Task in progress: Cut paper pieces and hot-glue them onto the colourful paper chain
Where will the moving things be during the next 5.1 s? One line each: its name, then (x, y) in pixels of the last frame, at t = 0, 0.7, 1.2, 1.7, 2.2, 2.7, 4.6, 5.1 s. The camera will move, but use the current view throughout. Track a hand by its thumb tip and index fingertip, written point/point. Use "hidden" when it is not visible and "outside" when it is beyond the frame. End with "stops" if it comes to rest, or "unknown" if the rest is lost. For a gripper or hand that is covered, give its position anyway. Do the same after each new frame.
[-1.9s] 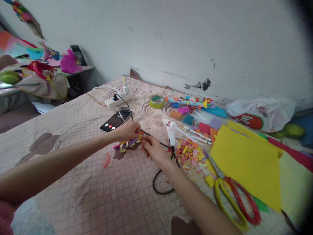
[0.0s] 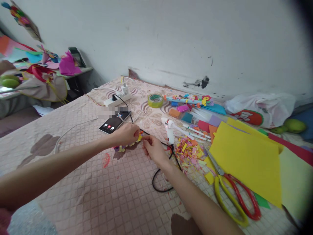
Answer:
colourful paper chain: (128, 145) (140, 137) (139, 136) (139, 136) (135, 136) (127, 142) stops
left hand: (137, 136)/(137, 138) (140, 137)/(140, 138) (140, 138)/(138, 138) (139, 136)/(137, 139) (134, 138)/(133, 137) (117, 144)/(117, 138) unknown
right hand: (144, 141)/(142, 140) (143, 141)/(141, 141) (144, 141)/(142, 140) (144, 141)/(141, 140) (145, 141)/(142, 139) (148, 141)/(147, 140) (176, 222)/outside (158, 189)/(158, 197)

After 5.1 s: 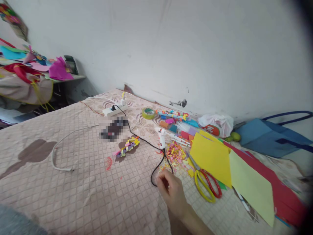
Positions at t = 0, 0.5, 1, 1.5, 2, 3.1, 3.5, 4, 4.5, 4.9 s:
colourful paper chain: (127, 147) (127, 147) (129, 146) (133, 149) (134, 151) (132, 151) (142, 152) (129, 150) stops
right hand: (159, 179)/(159, 186) (146, 143)/(144, 142) (143, 140)/(140, 140) (144, 141)/(141, 141) (149, 142)/(145, 141) (129, 164)/(141, 135) (137, 168)/(156, 135) (123, 165)/(138, 136) (156, 168)/(153, 160) (192, 168)/(191, 173)

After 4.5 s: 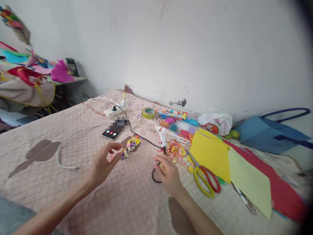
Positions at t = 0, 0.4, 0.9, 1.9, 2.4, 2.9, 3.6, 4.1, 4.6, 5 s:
white hot glue gun: (162, 135) (162, 135) (162, 134) (160, 127) stops
red and yellow scissors: (202, 173) (202, 173) (202, 173) (202, 173) (200, 170) (217, 168) (213, 165) (237, 170) (246, 181) (251, 187)
left hand: (121, 153)/(121, 148) (158, 167)/(156, 171) (158, 159)/(155, 163) (161, 161)/(162, 157) (161, 164)/(158, 167) (162, 165)/(158, 167) (164, 174)/(161, 175) (164, 173)/(158, 180) (165, 185)/(158, 188) (163, 185)/(154, 190)
right hand: (157, 165)/(154, 158) (192, 165)/(191, 169) (160, 140)/(162, 139) (165, 157)/(166, 166) (201, 176)/(206, 170) (216, 171)/(222, 169) (212, 168)/(218, 168) (236, 173)/(242, 174) (248, 181)/(255, 182) (218, 174)/(213, 165)

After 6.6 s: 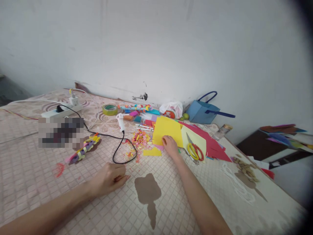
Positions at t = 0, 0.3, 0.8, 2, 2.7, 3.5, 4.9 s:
pink paper piece: (160, 148) (163, 143) (168, 136) (151, 137) stops
right hand: (160, 140)/(160, 137) (157, 146)/(157, 144) (169, 136)/(170, 133) (167, 146)/(164, 139) (174, 145)/(171, 141) (169, 145)/(162, 143) (161, 141)/(160, 137)

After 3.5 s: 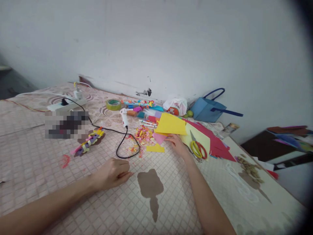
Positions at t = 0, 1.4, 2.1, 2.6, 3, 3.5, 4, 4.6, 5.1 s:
yellow paper strip: (156, 149) (156, 149) (156, 149) (156, 149) (155, 147) (161, 135) stops
purple paper strip: hidden hidden (170, 129) (156, 127) stops
right hand: (172, 142)/(164, 140) (164, 137)/(163, 134) (172, 134)/(172, 132) (163, 141)/(163, 139) (161, 148)/(163, 146) (175, 140)/(175, 137) (178, 145)/(178, 141) (176, 138)/(177, 135) (166, 132)/(166, 129)

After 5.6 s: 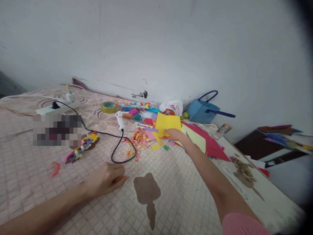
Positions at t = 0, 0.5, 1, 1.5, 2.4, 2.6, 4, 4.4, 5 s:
red and yellow scissors: (193, 147) (193, 147) (193, 147) (193, 147) (191, 147) (192, 147) (148, 157) (145, 162) (141, 165)
small green paper piece: (166, 148) (166, 148) (157, 147) (141, 156) (137, 154) (137, 154) (134, 154) (125, 143) (126, 145)
left hand: (125, 176)/(116, 183) (125, 174)/(116, 181) (140, 158)/(138, 158) (141, 154)/(138, 153) (137, 152)/(133, 155) (137, 151)/(133, 155) (132, 152)/(128, 156) (123, 140)/(119, 144) (123, 143)/(119, 146)

